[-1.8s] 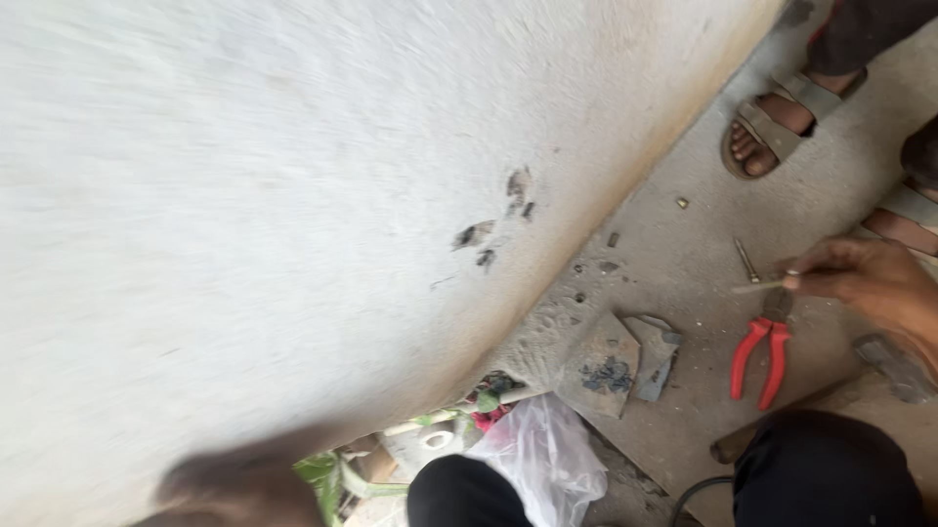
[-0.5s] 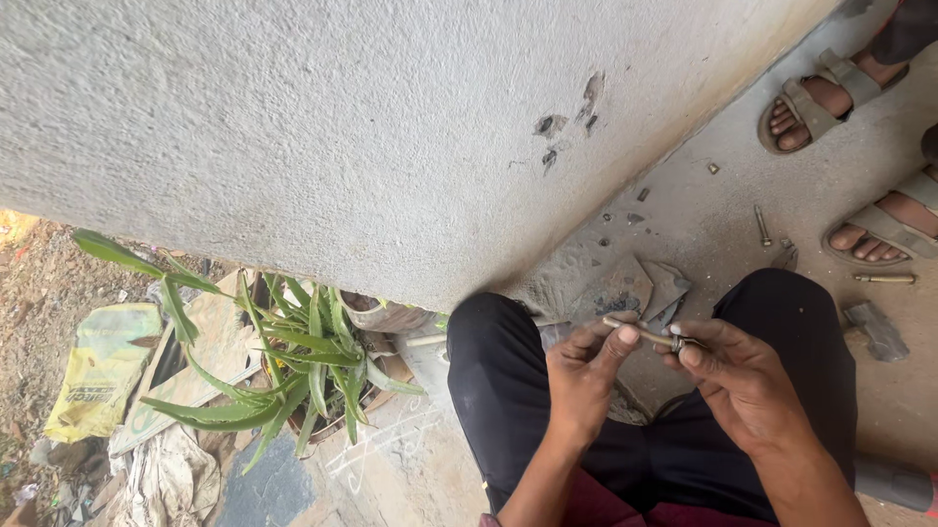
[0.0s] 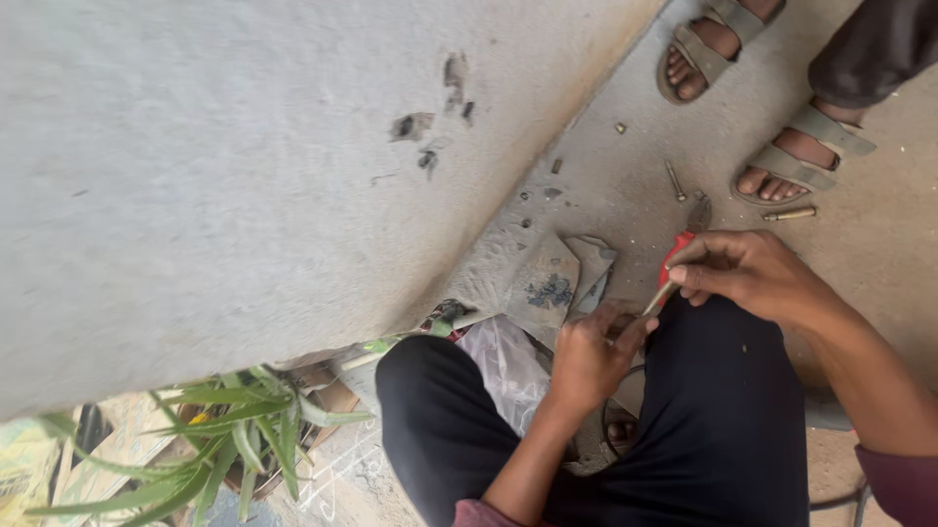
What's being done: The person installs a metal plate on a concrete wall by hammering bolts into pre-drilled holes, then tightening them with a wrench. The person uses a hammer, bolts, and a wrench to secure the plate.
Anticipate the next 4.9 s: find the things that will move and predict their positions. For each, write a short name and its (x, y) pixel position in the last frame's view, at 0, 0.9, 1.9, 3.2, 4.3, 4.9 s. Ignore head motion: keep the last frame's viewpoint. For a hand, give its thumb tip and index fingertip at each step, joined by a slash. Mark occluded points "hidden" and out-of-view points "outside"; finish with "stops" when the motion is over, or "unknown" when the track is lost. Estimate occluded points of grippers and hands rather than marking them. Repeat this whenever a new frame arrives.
long metal bolt: (661, 299) (656, 289) (635, 289) (623, 294) (716, 277) (721, 261)
hammer with wooden handle: (791, 298) (788, 290) (774, 332) (684, 326) (789, 300) (789, 300)
left hand: (646, 327)/(634, 317) (645, 310)/(639, 301) (633, 297)/(623, 294) (613, 305)/(611, 291) (677, 292)/(674, 291) (627, 247)/(626, 248)
right hand: (679, 281)/(674, 277) (766, 293)/(794, 285) (753, 328)/(747, 326) (670, 348)/(685, 339) (729, 291)/(732, 246) (744, 277)/(750, 261)

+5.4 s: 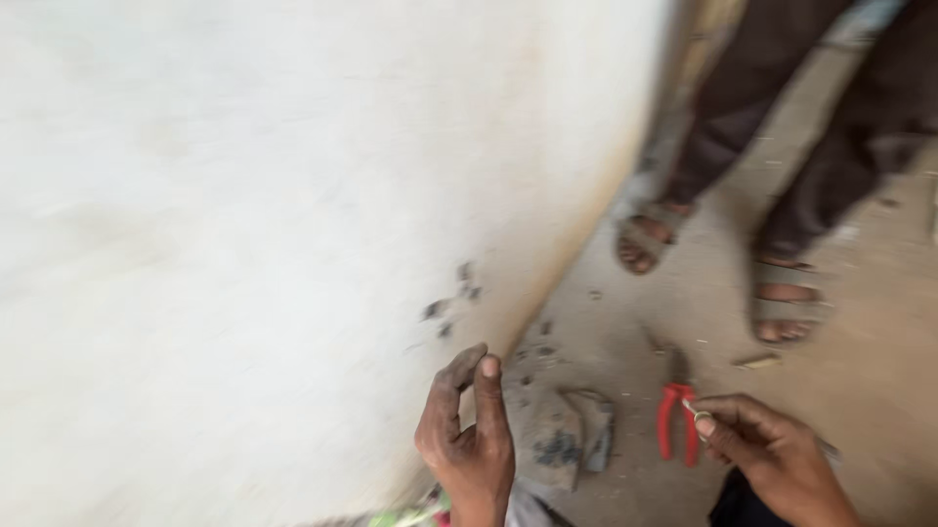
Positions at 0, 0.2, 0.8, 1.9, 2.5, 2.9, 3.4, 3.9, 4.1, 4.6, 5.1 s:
long metal bolt: (695, 411) (650, 405) (617, 356) outside hidden hidden hidden (518, 269) (509, 248) (536, 254) (527, 242)
square metal plate with four holes: hidden hidden hidden hidden (893, 313) (760, 328) (513, 354) (457, 299) (446, 279) (463, 278) (460, 262)
left hand: (482, 364)/(472, 357) (296, 451)/(264, 450) (116, 485)/outside unknown
right hand: (704, 422)/(701, 414) (648, 409)/(652, 408) (624, 363)/(621, 365) (875, 315)/(921, 324) (877, 309)/(879, 323) (707, 353)/(706, 346) (560, 386)/(546, 353) (495, 298)/(494, 291) (487, 277)/(486, 269) (499, 271)/(505, 265) (499, 264)/(499, 254)

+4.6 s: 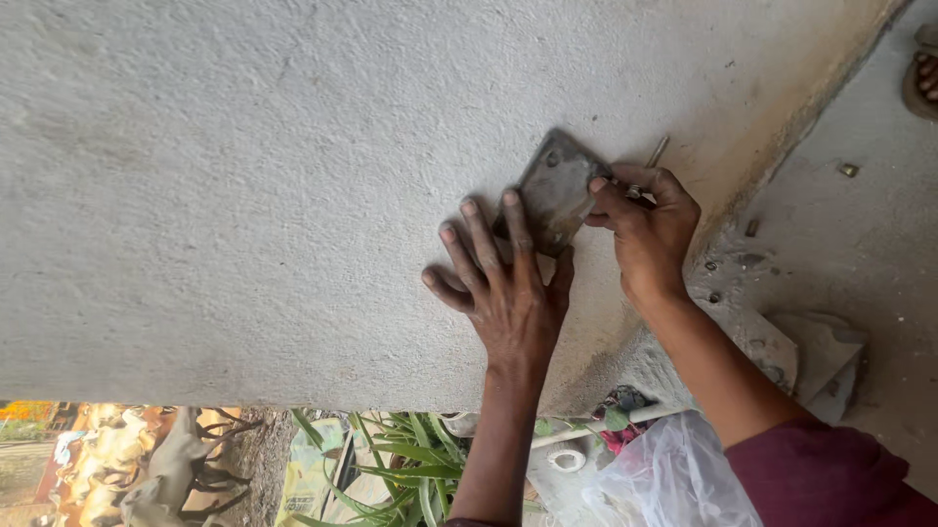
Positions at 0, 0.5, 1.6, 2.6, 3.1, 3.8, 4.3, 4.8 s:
long metal bolt: (654, 157) (646, 144) (639, 128) (628, 131) (526, 205) (526, 188) (508, 199) (510, 199)
square metal plate with four holes: (554, 193) (555, 175) (549, 163) (538, 171) (543, 159) (550, 153) (538, 160) (538, 158)
left hand: (568, 242)/(513, 199) (567, 228)/(497, 194) (569, 221)/(488, 193) (558, 219)/(478, 193) (551, 223)/(483, 187) (538, 216)/(486, 183) (531, 219)/(475, 190) (515, 219)/(478, 186)
right hand: (601, 183)/(613, 175) (608, 174)/(610, 163) (605, 163)/(610, 153) (606, 180)/(600, 158) (566, 236)/(538, 225) (533, 217)/(526, 181) (511, 216)/(527, 208) (527, 217)/(528, 198)

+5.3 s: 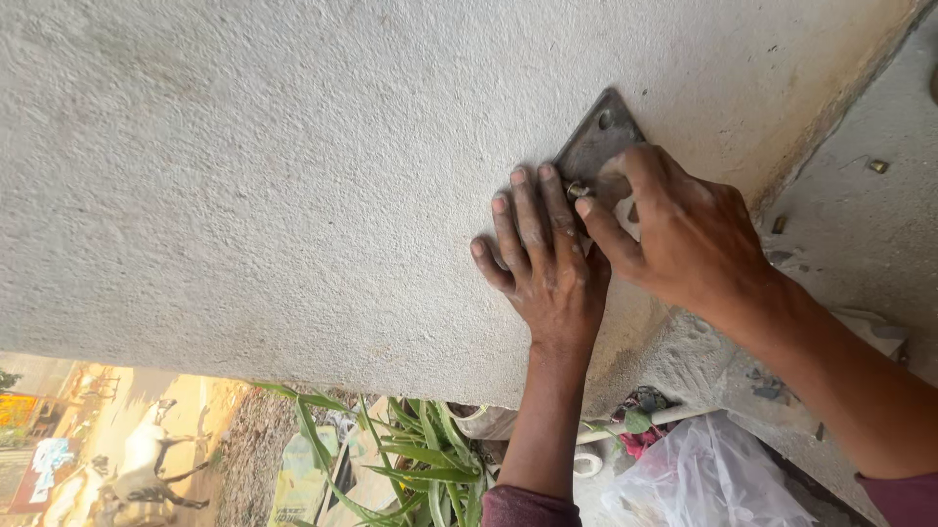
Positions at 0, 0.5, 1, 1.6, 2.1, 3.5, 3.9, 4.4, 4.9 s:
right hand: (589, 198)/(617, 184) (585, 206)/(616, 192) (589, 201)/(612, 189) (578, 199)/(601, 210) (581, 196)/(603, 197) (574, 182)/(596, 188) (577, 200)/(595, 199) (572, 187)/(585, 200) (575, 186)/(594, 190)

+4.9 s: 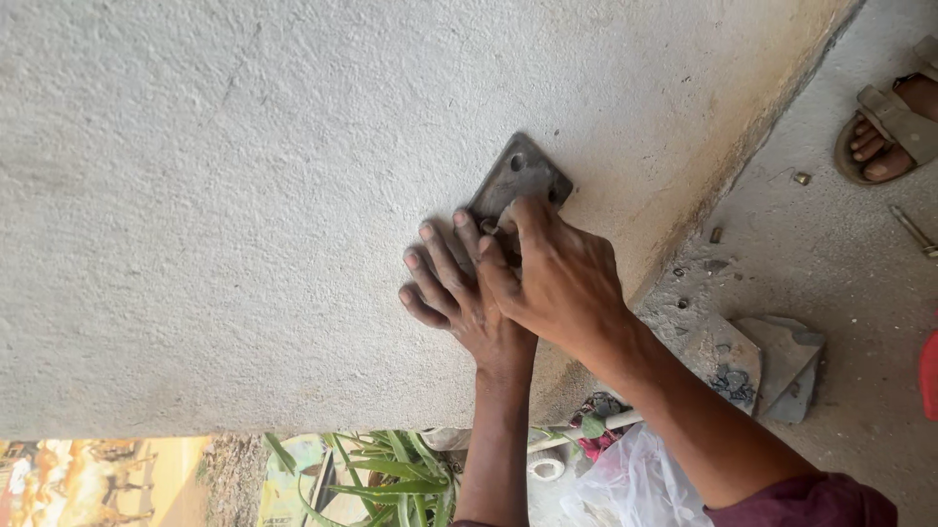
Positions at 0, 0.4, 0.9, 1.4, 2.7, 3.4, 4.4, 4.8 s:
long metal bolt: (913, 230) (913, 230) (913, 230) (913, 230) (913, 230) (913, 230) (868, 258) (604, 266)
square metal plate with four holes: (519, 190) (515, 184) (518, 188) (511, 188) (519, 171) (510, 182) (531, 187) (527, 185)
left hand: (512, 243)/(464, 215) (502, 250)/(463, 218) (499, 251)/(466, 217) (493, 244)/(452, 215) (506, 232)/(452, 195) (501, 239)/(450, 209) (545, 227)/(471, 206) (546, 228)/(469, 213)
right hand: (486, 233)/(507, 234) (482, 234)/(503, 233) (492, 228)/(510, 233) (477, 232)/(499, 228) (498, 213)/(511, 220) (480, 216)/(491, 212) (863, 256)/(869, 230) (643, 298)/(633, 279)

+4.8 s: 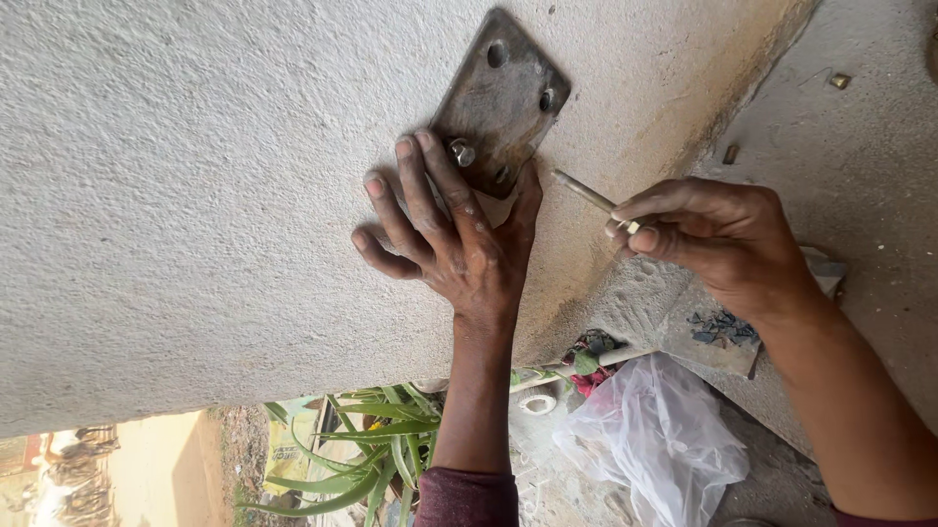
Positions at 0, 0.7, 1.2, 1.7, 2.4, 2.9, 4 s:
long metal bolt: (595, 201) (528, 185) (518, 185) (517, 189) (516, 197) (509, 191) (502, 160)
square metal plate with four holes: (498, 102) (508, 110) (510, 118) (499, 115) (503, 121) (495, 116) (489, 87)
left hand: (526, 158)/(426, 142) (527, 171)/(427, 147) (513, 178)/(428, 148) (512, 181)/(425, 151) (526, 195)/(420, 164) (520, 192)/(422, 161) (509, 168)/(410, 127)
right hand: (643, 238)/(632, 216) (545, 203)/(543, 180) (532, 192)/(557, 191) (535, 208)/(556, 196) (527, 223)/(552, 227) (524, 225)/(548, 214) (524, 179)/(544, 163)

